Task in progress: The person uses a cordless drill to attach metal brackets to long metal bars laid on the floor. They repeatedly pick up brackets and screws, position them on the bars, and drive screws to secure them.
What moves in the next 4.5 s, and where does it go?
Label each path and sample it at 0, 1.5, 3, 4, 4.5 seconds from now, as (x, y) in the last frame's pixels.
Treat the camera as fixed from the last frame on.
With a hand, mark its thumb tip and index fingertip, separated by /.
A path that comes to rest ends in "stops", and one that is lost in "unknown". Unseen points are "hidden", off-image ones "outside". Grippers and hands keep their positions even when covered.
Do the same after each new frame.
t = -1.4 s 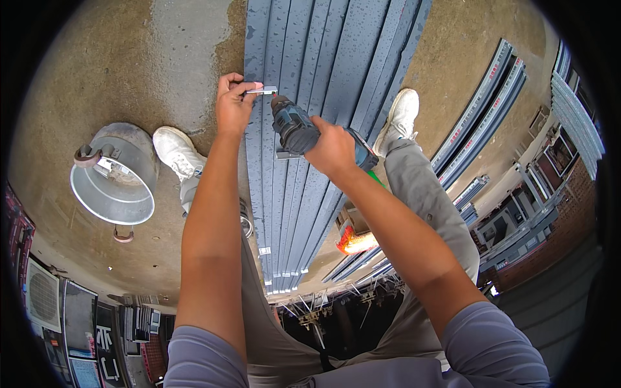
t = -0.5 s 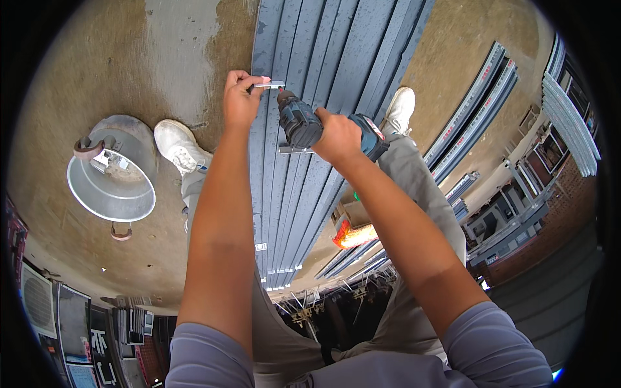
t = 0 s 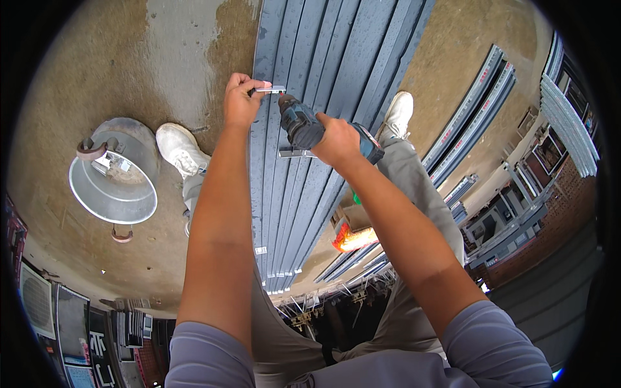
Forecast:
blue cordless drill: (307, 128) (297, 132) (299, 130) (324, 156) (375, 140)
left hand: (265, 91)/(265, 83) (262, 95)/(262, 87) (263, 96)/(265, 87) (256, 91)/(251, 86) (260, 87)/(277, 97)
right hand: (317, 140)/(317, 128) (307, 147)/(310, 135) (309, 141)/(312, 129) (341, 165)/(332, 147) (376, 162)/(376, 141)

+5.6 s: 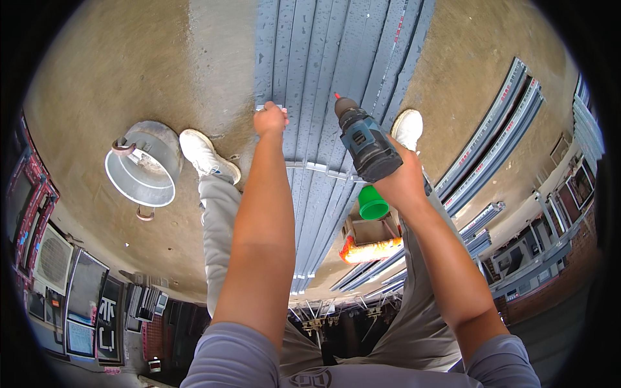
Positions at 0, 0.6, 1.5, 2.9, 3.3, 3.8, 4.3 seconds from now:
blue cordless drill: (367, 144) (378, 126) (482, 149) (371, 117) (370, 118) (351, 125) (302, 204)
green cup of screws: (373, 203) (373, 203) (374, 202) (193, 101) stops
small black screw: hidden hidden hidden hidden hidden (193, 107) (230, 171)
left hand: (269, 105)/(285, 113) (308, 151)/(306, 157) (365, 209)/(369, 198) (214, 103)/(210, 96) (215, 102)/(209, 102) (197, 110)/(188, 104) (220, 164)/(222, 154)
right hand: (366, 165)/(376, 137) (372, 146)/(380, 132) (456, 158)/(458, 144) (339, 135)/(348, 125) (339, 133)/(348, 122) (330, 143)/(339, 131) (307, 220)/(303, 200)

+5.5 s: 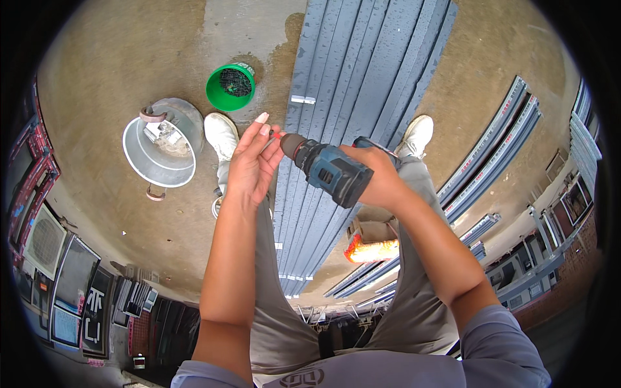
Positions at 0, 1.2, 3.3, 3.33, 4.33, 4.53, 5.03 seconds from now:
blue cordless drill: (332, 171) (309, 133) (304, 126) (305, 125) (313, 120) (320, 118) (339, 104)
left hand: (263, 129)/(265, 117) (299, 115)/(288, 120) (300, 118)/(300, 125) (300, 117)/(300, 125) (303, 110)/(294, 119) (235, 145)/(234, 137) (254, 214)/(254, 212)
right hand: (338, 184)/(336, 164) (318, 146)/(321, 134) (311, 140)/(317, 131) (312, 140)/(317, 131) (325, 131)/(330, 120) (328, 127)/(331, 116) (345, 119)/(349, 108)

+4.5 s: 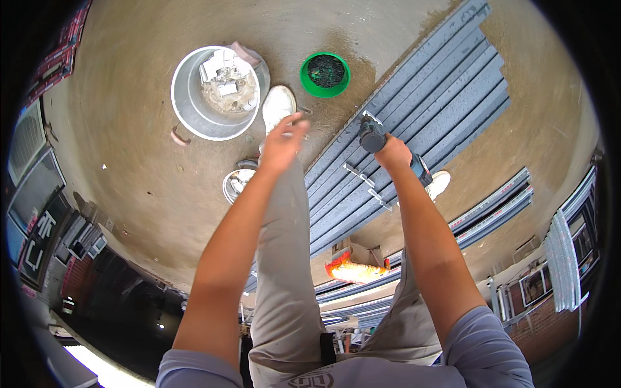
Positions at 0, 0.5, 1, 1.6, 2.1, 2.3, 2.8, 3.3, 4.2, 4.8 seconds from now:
blue cordless drill: (375, 139) (393, 134) (402, 136) (382, 144) (387, 186) (443, 226) (495, 265) (519, 258) (462, 296) (169, 175)
small silver metal bracket: hidden hidden hidden (246, 200) (237, 190) (225, 193) (169, 216) hidden hidden hidden
left hand: (304, 127)/(299, 119) (259, 199)/(258, 197) (257, 181)/(260, 182) (248, 206)/(249, 207) (240, 195)/(233, 192) (234, 192)/(225, 189) (194, 220)/(172, 195) unknown
right hand: (380, 150)/(383, 142) (394, 149)/(399, 141) (403, 151)/(406, 144) (390, 157)/(391, 143) (395, 204)/(396, 187) (444, 248)/(452, 220) (484, 276)/(487, 270) (512, 268)/(510, 265) (459, 280)/(448, 284) (124, 153)/(139, 175)

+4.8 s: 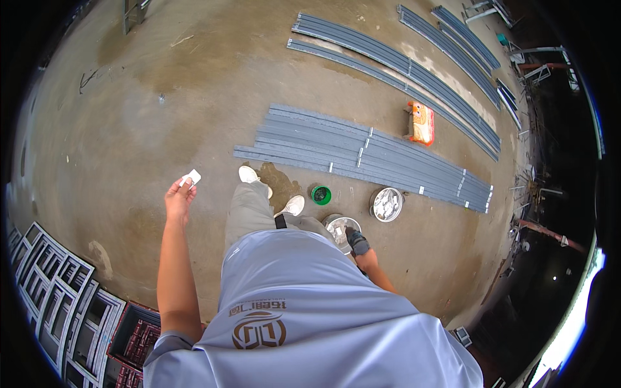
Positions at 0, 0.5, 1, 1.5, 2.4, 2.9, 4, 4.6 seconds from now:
blue cordless drill: (357, 242) (360, 251) (305, 183) (292, 146) (340, 144) (347, 151) (297, 129) (294, 132)
green cup of screws: (321, 195) (321, 195) (321, 195) (321, 195) (322, 194) (314, 188) (223, 172) (223, 172)
small silver metal bracket: (191, 178) (216, 176) (223, 166) (233, 155) stops
left hand: (188, 180)/(187, 178) (212, 179)/(210, 178) (220, 172)/(219, 172) (231, 159)/(229, 160) (318, 191)/(314, 184) (306, 184)/(308, 179) (205, 192)/(199, 190) (212, 192)/(212, 190)
right hand: (351, 253)/(359, 252) (350, 259)/(357, 256) (298, 190)/(302, 187) (282, 152)/(283, 151) (334, 134)/(335, 135) (343, 141)/(343, 142) (288, 133)/(290, 131) (285, 138)/(287, 136)

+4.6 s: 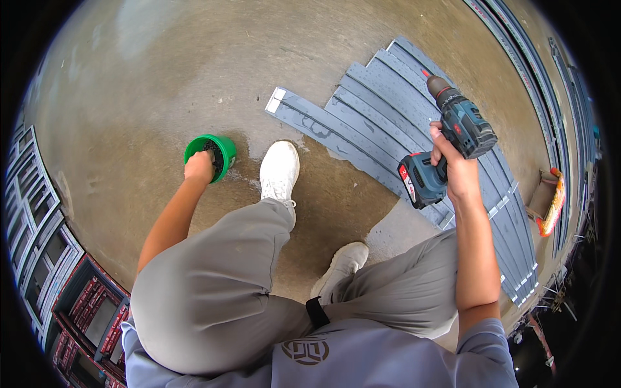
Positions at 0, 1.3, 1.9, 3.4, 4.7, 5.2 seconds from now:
blue cordless drill: (459, 131) (357, 192) (366, 188) (366, 194) (359, 96) (341, 106)
small black screw: hidden (254, 151) (267, 149) (272, 164) (287, 79) (296, 99)
left hand: (209, 166)/(210, 160) (246, 149)/(249, 141) (257, 148)/(256, 133) (266, 161)/(275, 130) (282, 112)/(276, 106) (284, 112)/(279, 108)
right hand: (432, 130)/(432, 126) (345, 215)/(339, 201) (353, 212)/(352, 200) (362, 206)/(361, 189) (352, 118)/(352, 106) (348, 125)/(351, 114)

